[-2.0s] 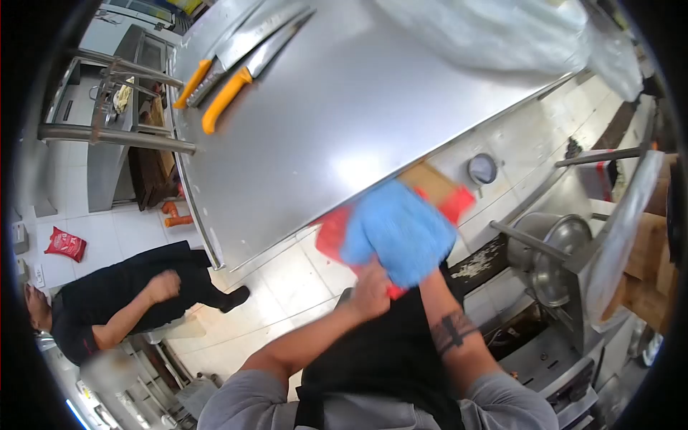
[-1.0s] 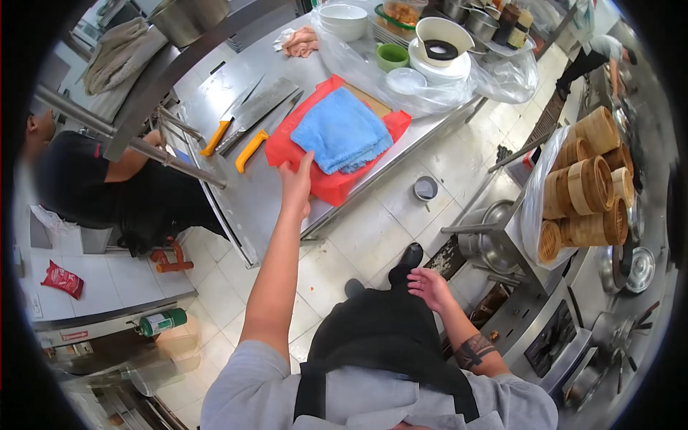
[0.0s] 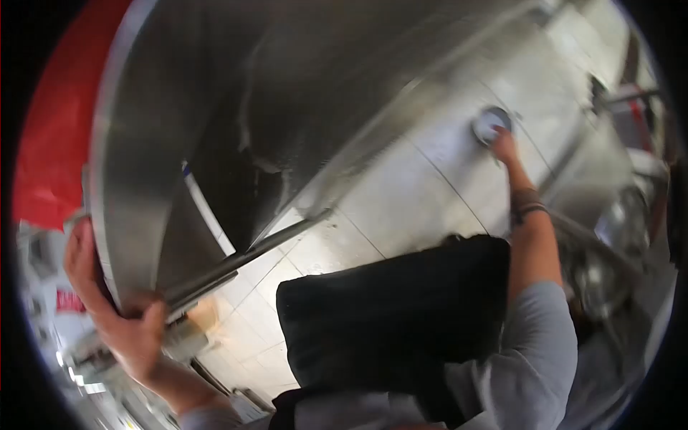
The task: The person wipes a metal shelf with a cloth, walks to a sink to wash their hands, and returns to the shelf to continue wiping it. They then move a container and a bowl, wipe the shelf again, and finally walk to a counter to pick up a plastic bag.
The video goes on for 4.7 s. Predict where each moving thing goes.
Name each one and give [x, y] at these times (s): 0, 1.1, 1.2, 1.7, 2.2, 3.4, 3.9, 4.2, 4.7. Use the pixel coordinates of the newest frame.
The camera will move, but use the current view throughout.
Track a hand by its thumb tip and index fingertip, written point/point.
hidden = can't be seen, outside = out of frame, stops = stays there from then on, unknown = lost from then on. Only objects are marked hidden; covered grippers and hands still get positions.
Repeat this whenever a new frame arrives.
gray-green scrubbing cloth: [493, 129] [272, 43] [228, 104] [262, 60] [273, 155] [242, 249] [214, 285] [206, 291] [204, 309]
left hand: [142, 300]/[83, 231] [145, 343]/[123, 323] [143, 348]/[123, 324] [144, 347]/[129, 323] [143, 347]/[129, 333] [157, 318]/[141, 327] [204, 302]/[196, 291] [204, 302]/[204, 287] [205, 305]/[206, 291]
right hand: [495, 139]/[493, 129] [267, 59]/[252, 53] [232, 108]/[217, 106] [258, 78]/[240, 75] [286, 165]/[261, 157] [247, 260]/[232, 243] [216, 298]/[190, 271] [201, 300]/[180, 285] [210, 310]/[181, 304]

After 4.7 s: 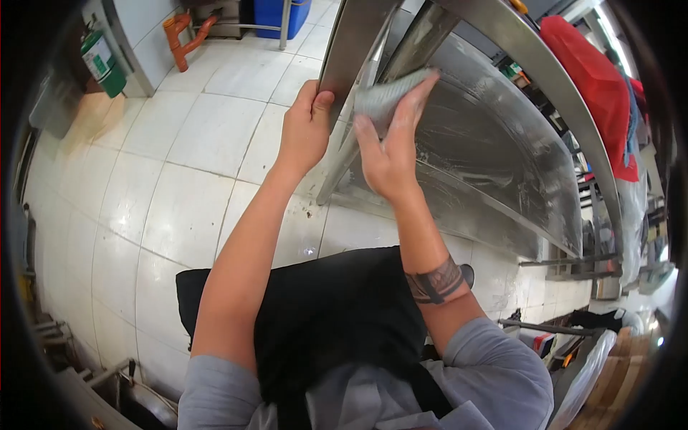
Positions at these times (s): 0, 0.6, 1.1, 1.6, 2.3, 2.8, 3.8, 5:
gray-green scrubbing cloth: [389, 97] [412, 79] [447, 62] [375, 110] [345, 162] [352, 138] [380, 113] [363, 123]
left hand: [333, 88]/[331, 87] [329, 93]/[329, 100] [322, 101]/[324, 104] [326, 108]/[326, 100] [353, 173]/[337, 150] [354, 149]/[347, 132] [367, 141]/[358, 124] [376, 133]/[373, 108]
right hand: [363, 102]/[436, 72] [378, 67]/[417, 59] [415, 53]/[453, 50] [388, 87]/[416, 86] [364, 167]/[366, 154] [422, 117]/[430, 115] [415, 140]/[424, 123] [408, 137]/[425, 118]

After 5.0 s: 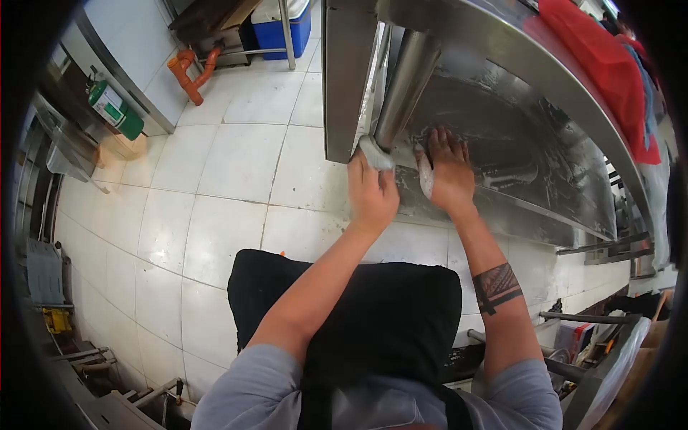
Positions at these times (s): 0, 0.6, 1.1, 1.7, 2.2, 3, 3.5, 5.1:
gray-green scrubbing cloth: [375, 153] [370, 162] [434, 108] [394, 98] [398, 138] [374, 186] [383, 190] [468, 255]
left hand: [390, 160]/[382, 137] [375, 182]/[374, 172] [387, 144]/[384, 112] [362, 43]/[337, 32] [397, 35]/[382, 18] [362, 46]/[380, 24] [364, 37]/[347, 13] [240, 37]/[239, 16]
right hand: [424, 154]/[439, 131] [424, 158]/[435, 136] [446, 113]/[454, 95] [392, 99]/[414, 79] [383, 140]/[402, 134] [356, 186]/[379, 185] [370, 183]/[386, 182] [470, 267]/[475, 252]

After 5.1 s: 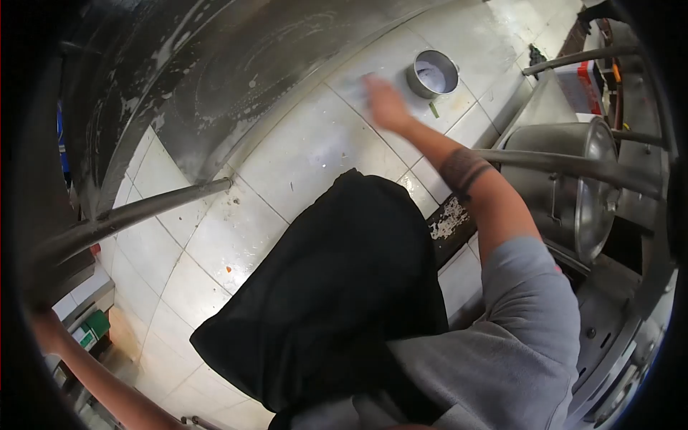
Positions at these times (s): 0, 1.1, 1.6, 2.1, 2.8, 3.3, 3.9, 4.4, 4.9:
gray-green scrubbing cloth: [360, 91] hidden hidden [137, 199] [46, 317] hidden hidden hidden hidden

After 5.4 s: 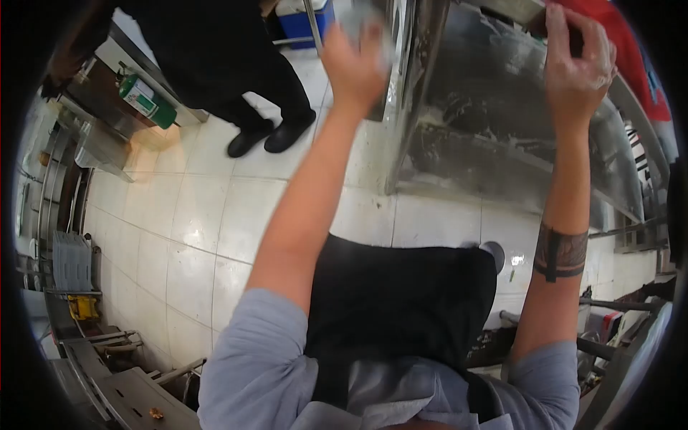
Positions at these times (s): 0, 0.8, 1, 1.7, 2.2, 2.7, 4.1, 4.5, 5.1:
gray-green scrubbing cloth: [365, 27] [367, 110] [376, 83] [364, 118] [350, 118] [404, 128] [421, 172] [409, 171] [413, 170]
left hand: [381, 28]/[364, 28] [382, 105]/[369, 93] [381, 87]/[369, 74] [374, 116]/[367, 113] [349, 111]/[356, 110] [431, 141]/[398, 115] [400, 191]/[397, 175] [420, 137]/[416, 135] [411, 136]/[412, 138]
right hand: [551, 12]/[557, 10] [556, 11]/[563, 24] [551, 12]/[558, 24] [576, 115]/[581, 118] [571, 100]/[577, 101] [567, 60]/[574, 61] [409, 171]/[414, 162] [403, 177]/[400, 164] [414, 182]/[409, 166]

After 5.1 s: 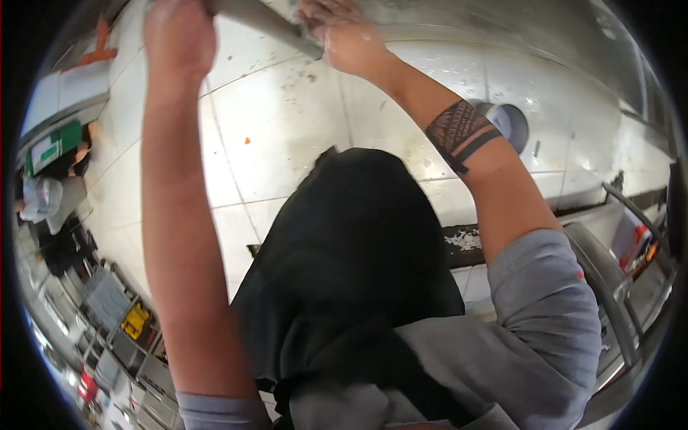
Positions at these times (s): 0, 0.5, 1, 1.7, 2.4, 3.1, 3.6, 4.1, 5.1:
gray-green scrubbing cloth: [323, 15] [487, 33] [519, 41] [353, 26] [316, 38] [313, 47] [303, 42] [306, 54] [332, 44]
right hand: [334, 34]/[314, 11] [468, 16]/[499, 20] [471, 24]/[479, 22] [346, 38]/[353, 36] [299, 54]/[304, 57] [304, 53]/[305, 51] [314, 56]/[309, 46] [302, 53]/[294, 54] [333, 50]/[332, 47]

